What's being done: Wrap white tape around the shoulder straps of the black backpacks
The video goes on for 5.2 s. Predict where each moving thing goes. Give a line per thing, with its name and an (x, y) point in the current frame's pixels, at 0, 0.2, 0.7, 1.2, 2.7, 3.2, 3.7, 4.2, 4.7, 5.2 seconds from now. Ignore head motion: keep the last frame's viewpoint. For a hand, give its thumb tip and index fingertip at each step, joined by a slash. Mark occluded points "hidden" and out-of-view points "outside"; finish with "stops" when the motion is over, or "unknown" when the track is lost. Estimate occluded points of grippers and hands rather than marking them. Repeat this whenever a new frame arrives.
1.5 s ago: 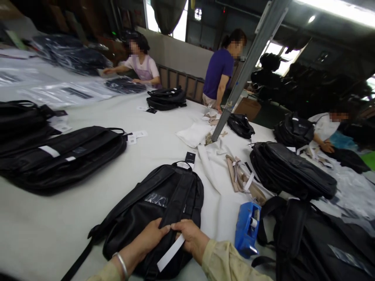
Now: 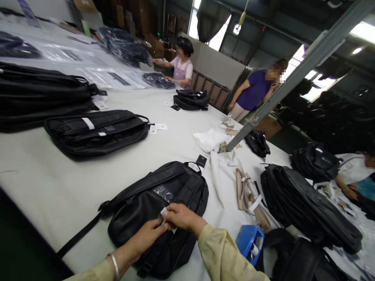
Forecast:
black backpack: (159, 215) (159, 215) (160, 216) (160, 216) hidden hidden (160, 199) (158, 209) stops
white paper strip with brown backing: (168, 219) (164, 219) (168, 221) (169, 228) hidden hidden (187, 235) (176, 229) (183, 228) (194, 236)
piece of clear tape: hidden hidden hidden hidden hidden (251, 277) (217, 269) (173, 225) (171, 225) (175, 229)
right hand: (163, 215)/(163, 220) (165, 216)/(163, 222) (167, 215)/(165, 216) (163, 220)/(159, 218) (264, 270)/(259, 273) outside (219, 268)/(216, 272) (176, 229)/(172, 232) (172, 227)/(176, 233) (176, 236)/(182, 240)

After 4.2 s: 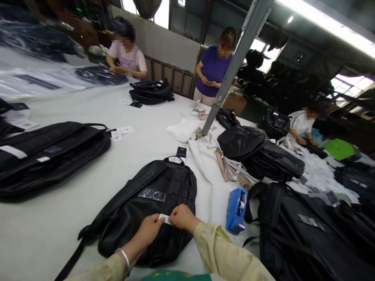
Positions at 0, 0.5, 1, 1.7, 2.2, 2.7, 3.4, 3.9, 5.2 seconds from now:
black backpack: (149, 211) (150, 211) (150, 209) (153, 208) (159, 210) (166, 213) (168, 219) (168, 221) (161, 222)
white paper strip with brown backing: (165, 219) (172, 215) (185, 217) (189, 224) (165, 244) stops
left hand: (166, 217)/(166, 222) (169, 213)/(167, 222) (170, 213)/(167, 220) (164, 213)/(159, 230) unknown
right hand: (172, 220)/(169, 224) (168, 220)/(173, 223) (174, 225)/(180, 225) (177, 218)/(184, 225) unknown

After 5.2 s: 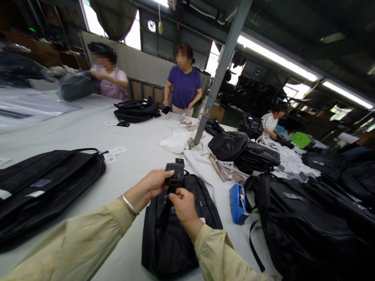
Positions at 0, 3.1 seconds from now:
black backpack: (179, 226) (184, 172)
right hand: (170, 195)/(169, 195) (222, 163)/(221, 164)

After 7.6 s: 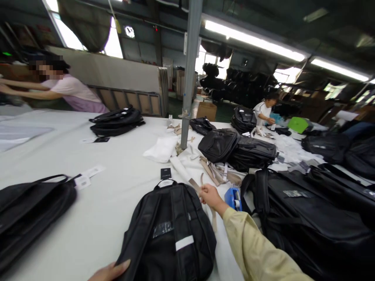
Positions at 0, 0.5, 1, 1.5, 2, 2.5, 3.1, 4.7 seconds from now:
black backpack: (166, 230) (165, 248) (159, 249) (157, 249) (149, 249) (149, 245) (156, 244) hidden
white paper strip with brown backing: (196, 187) (179, 223) outside (150, 266) (126, 268) (123, 268) (121, 271) hidden
right hand: (201, 194)/(198, 193) outside (128, 268)/(137, 269) (145, 267)/(146, 269) (121, 266)/(121, 258) (114, 260)/(100, 252) (123, 276)/(125, 271) unknown

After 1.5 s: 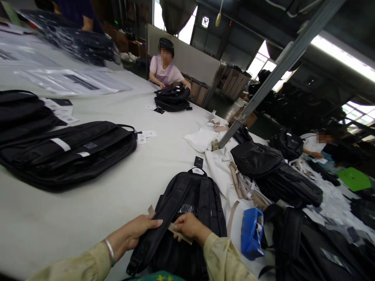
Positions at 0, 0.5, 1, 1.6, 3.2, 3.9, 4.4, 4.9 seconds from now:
black backpack: (187, 222) (183, 218) (183, 215) (186, 218) hidden hidden hidden (189, 218)
white paper strip with brown backing: (177, 232) (164, 222) (162, 220) (159, 221) hidden hidden hidden (172, 221)
piece of clear tape: hidden hidden hidden hidden hidden hidden (261, 252) (205, 232)
right hand: (173, 230)/(174, 232) (161, 218)/(162, 212) (159, 210)/(152, 199) (159, 226)/(160, 223) unknown

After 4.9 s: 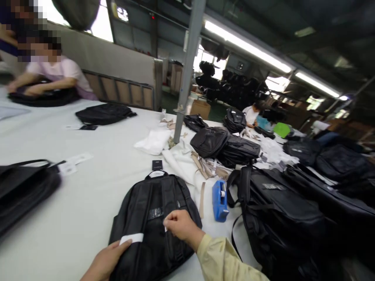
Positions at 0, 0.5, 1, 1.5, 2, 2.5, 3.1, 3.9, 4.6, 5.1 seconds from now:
black backpack: (154, 225) (148, 234) (151, 229) stops
white paper strip with brown backing: (132, 239) (124, 244) (130, 241) (129, 242) (130, 242) (129, 240) (131, 240) (125, 242) stops
piece of clear tape: (166, 227) (128, 242) (133, 241) hidden hidden hidden hidden hidden hidden hidden
left hand: (134, 238)/(133, 240) (130, 244)/(132, 246) (131, 242)/(133, 244) (132, 242)/(133, 243) (131, 242)/(133, 241) (130, 243)/(134, 241) (130, 242)/(132, 242) (130, 243)/(133, 242) (128, 241)/(129, 242) (126, 242)/(127, 243)
right hand: (166, 223)/(165, 226) (128, 240)/(130, 217) (136, 259)/(140, 224) (149, 266)/(141, 236) (157, 251)/(141, 238) (158, 247)/(142, 235) (160, 244)/(143, 233) (143, 247)/(140, 245) (153, 240)/(152, 239) (140, 238)/(138, 233)

